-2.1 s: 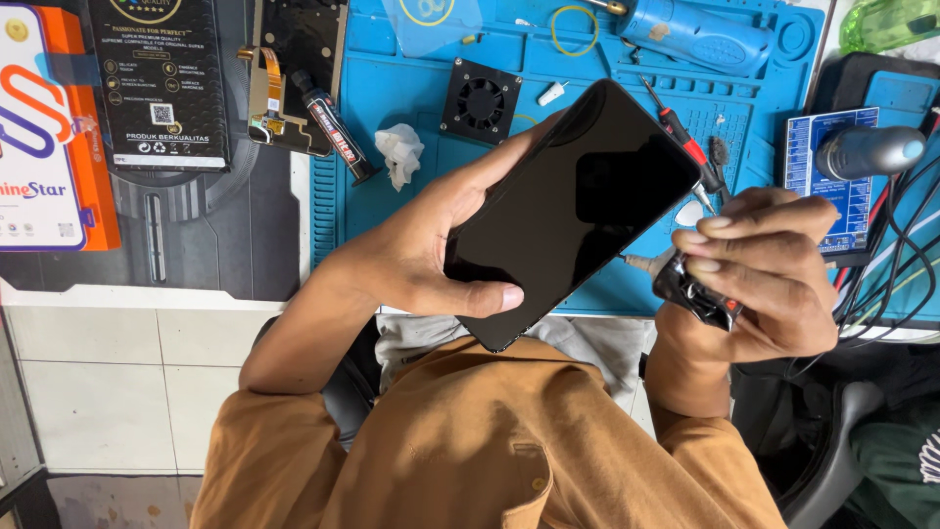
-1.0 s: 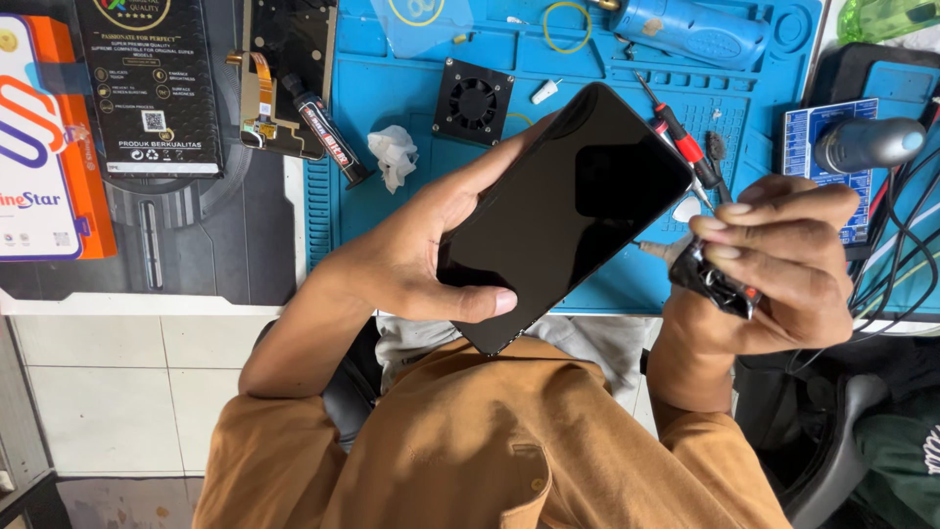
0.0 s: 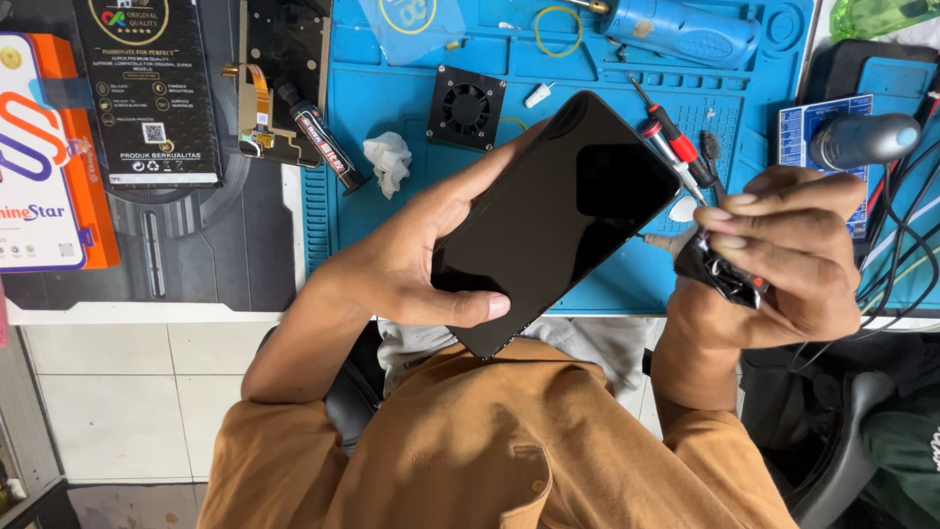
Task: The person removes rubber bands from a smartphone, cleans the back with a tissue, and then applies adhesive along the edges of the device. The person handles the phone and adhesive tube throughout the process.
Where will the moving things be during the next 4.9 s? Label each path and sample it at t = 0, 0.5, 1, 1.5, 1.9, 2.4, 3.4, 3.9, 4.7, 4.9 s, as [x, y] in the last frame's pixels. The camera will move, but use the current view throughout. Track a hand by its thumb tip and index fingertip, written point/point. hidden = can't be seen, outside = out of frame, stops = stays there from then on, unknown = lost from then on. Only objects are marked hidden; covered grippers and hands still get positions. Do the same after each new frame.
black smartphone: [551, 223] [550, 226] [549, 226] [547, 227] [548, 229] [549, 231] [542, 243] [570, 305] [632, 238] [625, 235]
crumpled black adhesive tube: [712, 264] [716, 262] [720, 258] [716, 262] [727, 254] [740, 251] [798, 171] [680, 171] [873, 211] [880, 235]
left hand: [497, 309]/[526, 143] [497, 312]/[532, 143] [496, 309]/[527, 145] [496, 309]/[526, 146] [497, 310]/[530, 146] [498, 310]/[529, 150] [485, 310]/[528, 165] [465, 234]/[590, 231] [570, 301]/[589, 207] [636, 285]/[605, 205]
right hand: [695, 220]/[719, 243] [702, 210]/[724, 238] [718, 201]/[735, 233] [716, 200]/[736, 230] [727, 197]/[742, 229] [737, 198]/[753, 224] [800, 189]/[786, 165] [704, 162]/[667, 164] [886, 213]/[846, 216] [905, 244]/[876, 226]

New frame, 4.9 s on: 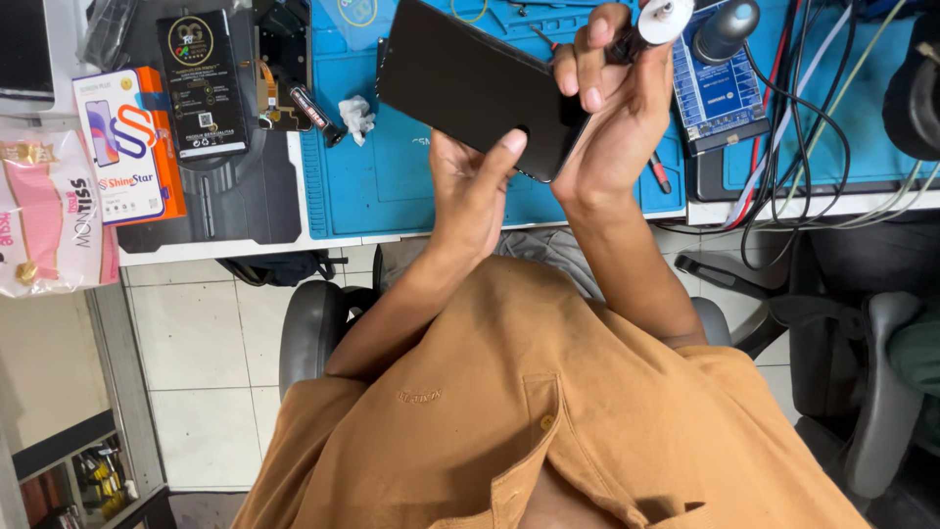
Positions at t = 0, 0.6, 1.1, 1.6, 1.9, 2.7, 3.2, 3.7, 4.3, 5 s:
black smartphone: [485, 88] [393, 28] [394, 21] [396, 36] [399, 29] [405, 32] [408, 33] [411, 35] [417, 40] [452, 1]
crumpled black adhesive tube: [649, 29] [591, 81] [561, 93] [546, 96] [554, 101] [552, 112] [560, 109] [557, 109] [563, 105] [568, 83]
left hand: [516, 137]/[481, 85] [460, 57]/[397, 34] [470, 39]/[410, 30] [480, 50]/[427, 42] [479, 44]/[412, 32] [487, 47]/[430, 40] [488, 47]/[424, 41] [491, 50]/[429, 47] [493, 62]/[430, 51] [490, 42]/outside
right hand: [673, 32]/[637, 21] [578, 89]/[602, 61] [556, 81]/[580, 55] [541, 82]/[553, 71] [549, 91]/[563, 84] [564, 100]/[564, 92] [567, 102]/[567, 90] [566, 93]/[566, 91] [567, 94]/[570, 91] [542, 62]/[577, 54]

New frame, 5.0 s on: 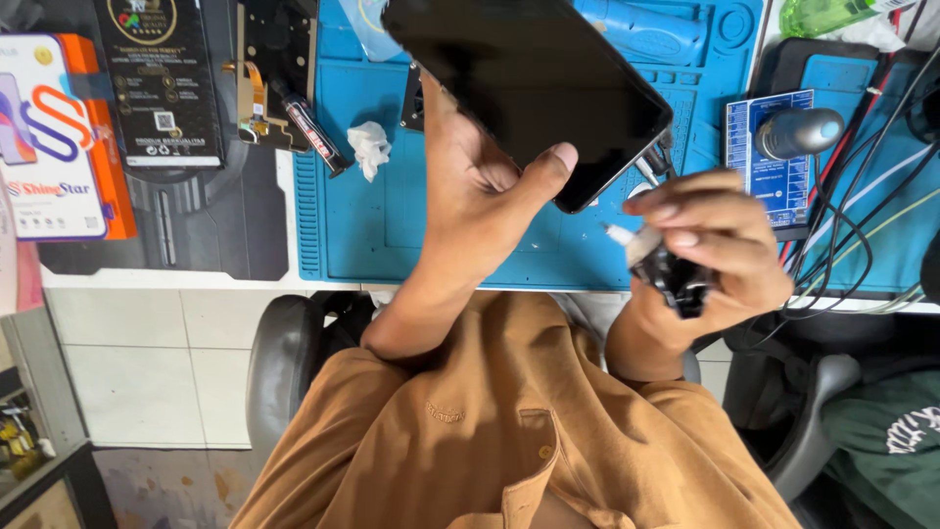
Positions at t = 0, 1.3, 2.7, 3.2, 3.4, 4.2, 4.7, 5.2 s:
black smartphone: [526, 76] [544, 90] [539, 87] [540, 90] [539, 91] [532, 78] stops
crumpled black adhesive tube: [664, 269] [615, 284] [623, 281] [619, 285] [630, 286] [659, 259] [658, 261] [641, 256]
left hand: [566, 149]/[492, 39] [574, 160]/[490, 31] [574, 161]/[486, 32] [574, 167]/[488, 36] [573, 167]/[491, 33] [552, 147]/[481, 9] [552, 149]/[481, 22] [548, 150]/[479, 26]
right hand: [639, 232]/[683, 227] [599, 243]/[629, 266] [603, 239]/[632, 263] [602, 249]/[634, 267] [616, 242]/[650, 264] [642, 301]/[686, 219] [614, 263]/[649, 211] [635, 290]/[633, 204]

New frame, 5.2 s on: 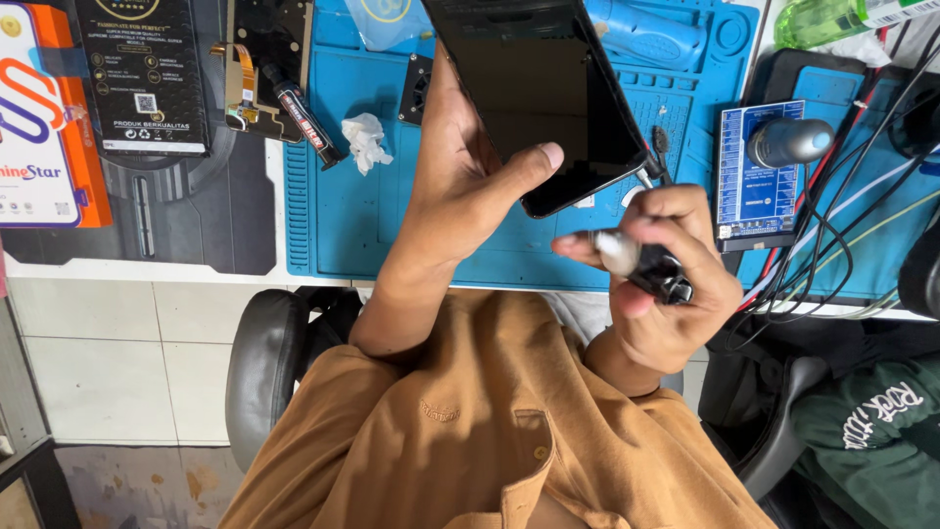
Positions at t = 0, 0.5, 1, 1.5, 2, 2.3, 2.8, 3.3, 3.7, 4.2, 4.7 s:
crumpled black adhesive tube: [646, 266] [633, 256] [597, 265] [597, 265] [610, 257] [614, 255] [616, 259] [632, 258] [632, 258] [644, 256] [659, 256]
right hand: [640, 299]/[638, 213] [594, 241]/[634, 231] [572, 270]/[608, 235] [571, 265]/[605, 229] [569, 262]/[611, 224] [576, 260]/[616, 224] [585, 263]/[628, 228] [600, 252]/[641, 224] [609, 254]/[649, 224] [614, 254]/[650, 226] [621, 245]/[662, 225]

